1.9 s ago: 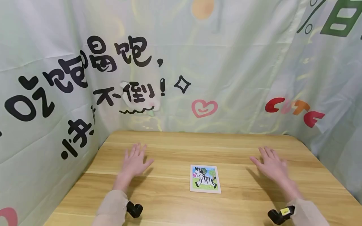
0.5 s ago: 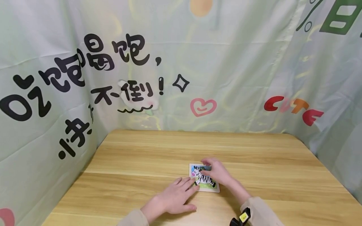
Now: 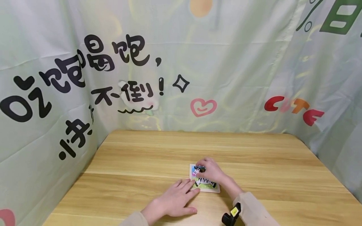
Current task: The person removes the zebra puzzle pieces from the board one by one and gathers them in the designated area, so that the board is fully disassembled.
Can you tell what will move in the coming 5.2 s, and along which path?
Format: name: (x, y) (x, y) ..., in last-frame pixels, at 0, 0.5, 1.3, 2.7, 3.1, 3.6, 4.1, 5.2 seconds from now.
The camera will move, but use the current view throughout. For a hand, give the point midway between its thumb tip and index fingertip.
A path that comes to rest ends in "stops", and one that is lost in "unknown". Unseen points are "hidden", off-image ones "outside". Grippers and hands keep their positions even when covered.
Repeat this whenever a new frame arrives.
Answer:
blue puzzle piece with zebra ear: (195, 169) (195, 169) (195, 168) (235, 163) (233, 163) stops
right hand: (199, 172) (198, 172) (198, 170) (239, 162) (237, 161) (236, 162) (235, 160) (202, 169)

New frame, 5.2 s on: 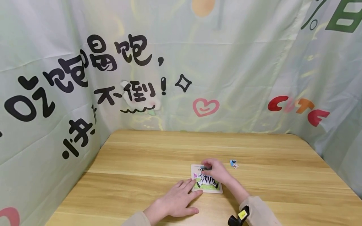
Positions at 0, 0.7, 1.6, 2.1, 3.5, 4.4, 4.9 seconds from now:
puzzle piece with mane and dark green tree: (203, 169) (204, 169) (204, 168) (205, 168) (204, 167) (207, 165) (216, 162)
right hand: (204, 169) (202, 173) (204, 172) (206, 169) (206, 168) (208, 165) (218, 161)

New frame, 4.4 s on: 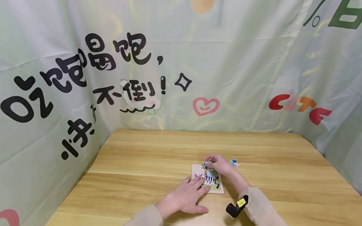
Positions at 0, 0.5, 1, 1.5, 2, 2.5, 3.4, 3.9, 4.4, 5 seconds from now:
puzzle piece with mane and dark green tree: (208, 164) (217, 162) (240, 162) (249, 164) stops
right hand: (209, 164) (218, 161) (243, 162) (252, 163) (251, 163) (252, 162) (222, 166) (218, 172) stops

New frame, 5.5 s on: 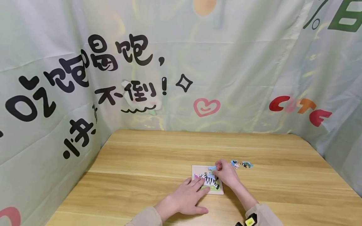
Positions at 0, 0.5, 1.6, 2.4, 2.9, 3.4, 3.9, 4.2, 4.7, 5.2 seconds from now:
puzzle piece with sky and light green tree: (213, 170) (213, 169) (252, 166) (262, 166) stops
right hand: (217, 170) (218, 168) (256, 166) (268, 164) (268, 165) (266, 165) (266, 163) (255, 160) (225, 162) (205, 174)

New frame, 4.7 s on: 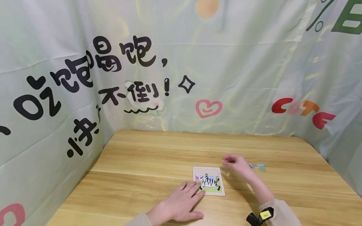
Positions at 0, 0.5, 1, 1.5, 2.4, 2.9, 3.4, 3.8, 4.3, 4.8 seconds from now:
puzzle piece with pink zebra muzzle: (198, 178) (198, 178) (198, 178) (199, 178) (199, 177) (207, 172) (223, 173) (237, 174) stops
right hand: (227, 163) (206, 175) (204, 180) (205, 181) (205, 177) (211, 174) (227, 174) (241, 174) (244, 175) (244, 175)

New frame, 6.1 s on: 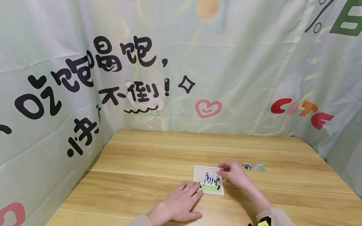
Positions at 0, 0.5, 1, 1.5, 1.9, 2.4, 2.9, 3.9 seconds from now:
puzzle piece with striped zebra body: (209, 179) (209, 179) (208, 178) (209, 177) (209, 177) (208, 176) (211, 174) (252, 177)
right hand: (221, 171) (213, 177) (212, 180) (212, 180) (212, 180) (212, 178) (214, 175) (257, 176)

